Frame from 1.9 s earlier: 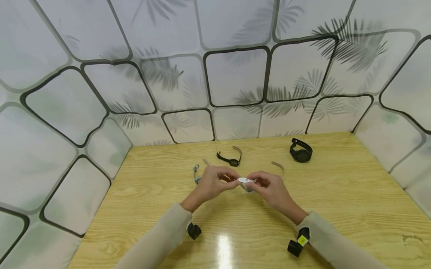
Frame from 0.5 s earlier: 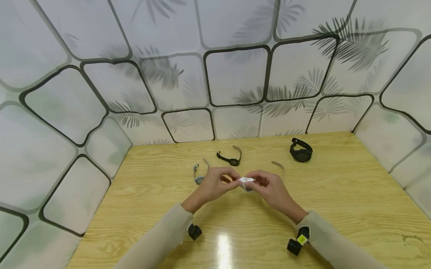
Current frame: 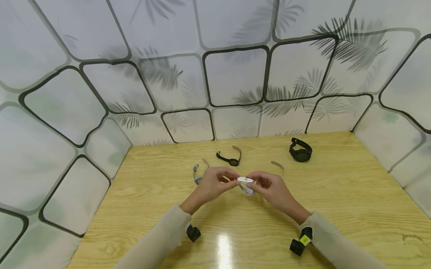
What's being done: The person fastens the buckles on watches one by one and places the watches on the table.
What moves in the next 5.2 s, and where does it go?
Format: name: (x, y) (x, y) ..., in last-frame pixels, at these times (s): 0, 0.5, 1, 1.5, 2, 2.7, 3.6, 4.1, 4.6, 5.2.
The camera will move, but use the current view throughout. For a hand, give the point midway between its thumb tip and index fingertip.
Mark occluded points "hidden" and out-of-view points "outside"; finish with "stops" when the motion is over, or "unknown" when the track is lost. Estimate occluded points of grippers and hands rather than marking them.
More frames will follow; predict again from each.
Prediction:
white watch: (246, 186) (247, 187) (247, 188) (247, 187) (245, 183) (243, 178) (240, 178) stops
left hand: (240, 180) (239, 183) (240, 182) (241, 179) (239, 178) (237, 177) stops
right hand: (247, 182) (245, 183) (245, 182) (245, 180) (245, 180) (245, 181) (243, 183) (245, 173) (242, 174) (242, 175)

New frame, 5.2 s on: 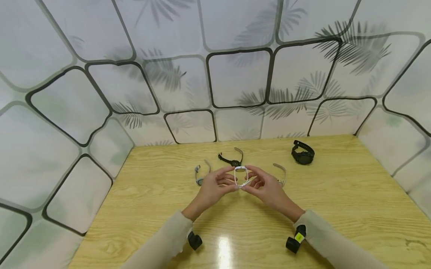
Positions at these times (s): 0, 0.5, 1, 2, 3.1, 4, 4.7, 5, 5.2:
white watch: (241, 177) (239, 178) (237, 181) (237, 184) (237, 186) stops
left hand: (237, 176) (236, 178) (234, 180) (234, 184) (234, 185) (234, 185) (240, 175) (247, 174) (252, 175)
right hand: (243, 176) (241, 178) (239, 181) (238, 185) (238, 185) (240, 182) (256, 176) (263, 175) (270, 174)

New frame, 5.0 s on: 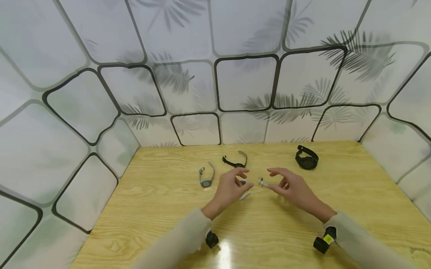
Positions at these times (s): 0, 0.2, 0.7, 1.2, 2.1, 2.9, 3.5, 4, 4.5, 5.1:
rose-gold watch with pale pink strap: (266, 185) (266, 185) (266, 185) (266, 185) (283, 186) (284, 184) (284, 184) (285, 184) (288, 182) (283, 180)
left hand: (252, 177) (257, 177) (271, 181) (273, 182) (276, 182) (276, 186) (277, 186) (278, 185) (277, 179) (274, 176)
right hand: (267, 178) (274, 177) (289, 177) (289, 176) (286, 181) (285, 183) (285, 181) (286, 181) (287, 176) (284, 174)

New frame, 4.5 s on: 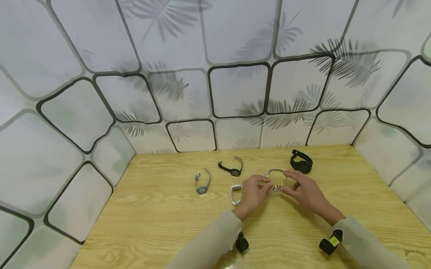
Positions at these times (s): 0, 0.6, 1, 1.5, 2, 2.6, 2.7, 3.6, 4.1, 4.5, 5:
rose-gold watch with pale pink strap: (276, 185) (273, 183) (273, 184) (273, 185) (271, 189) (271, 193) (271, 194) (270, 198) stops
left hand: (272, 183) (269, 180) (268, 179) (267, 181) (263, 180) (260, 178) (260, 179) (261, 181) (261, 180) (262, 181) (264, 182)
right hand: (281, 180) (278, 178) (279, 174) (282, 172) (282, 174) (278, 176) (278, 178) (275, 186) (273, 187) (273, 184) (270, 185)

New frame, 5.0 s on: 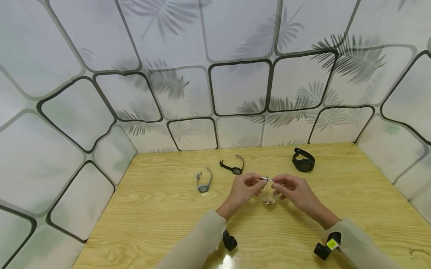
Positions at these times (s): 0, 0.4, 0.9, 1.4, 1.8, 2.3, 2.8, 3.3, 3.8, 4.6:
rose-gold watch with pale pink strap: (269, 197) (268, 197) (267, 195) (267, 196) (267, 195) (268, 195) (264, 190) (266, 177) (267, 177) (268, 181)
right hand: (272, 183) (270, 184) (271, 189) (270, 189) (270, 189) (270, 190) (274, 183) (271, 172) (268, 173) (274, 170)

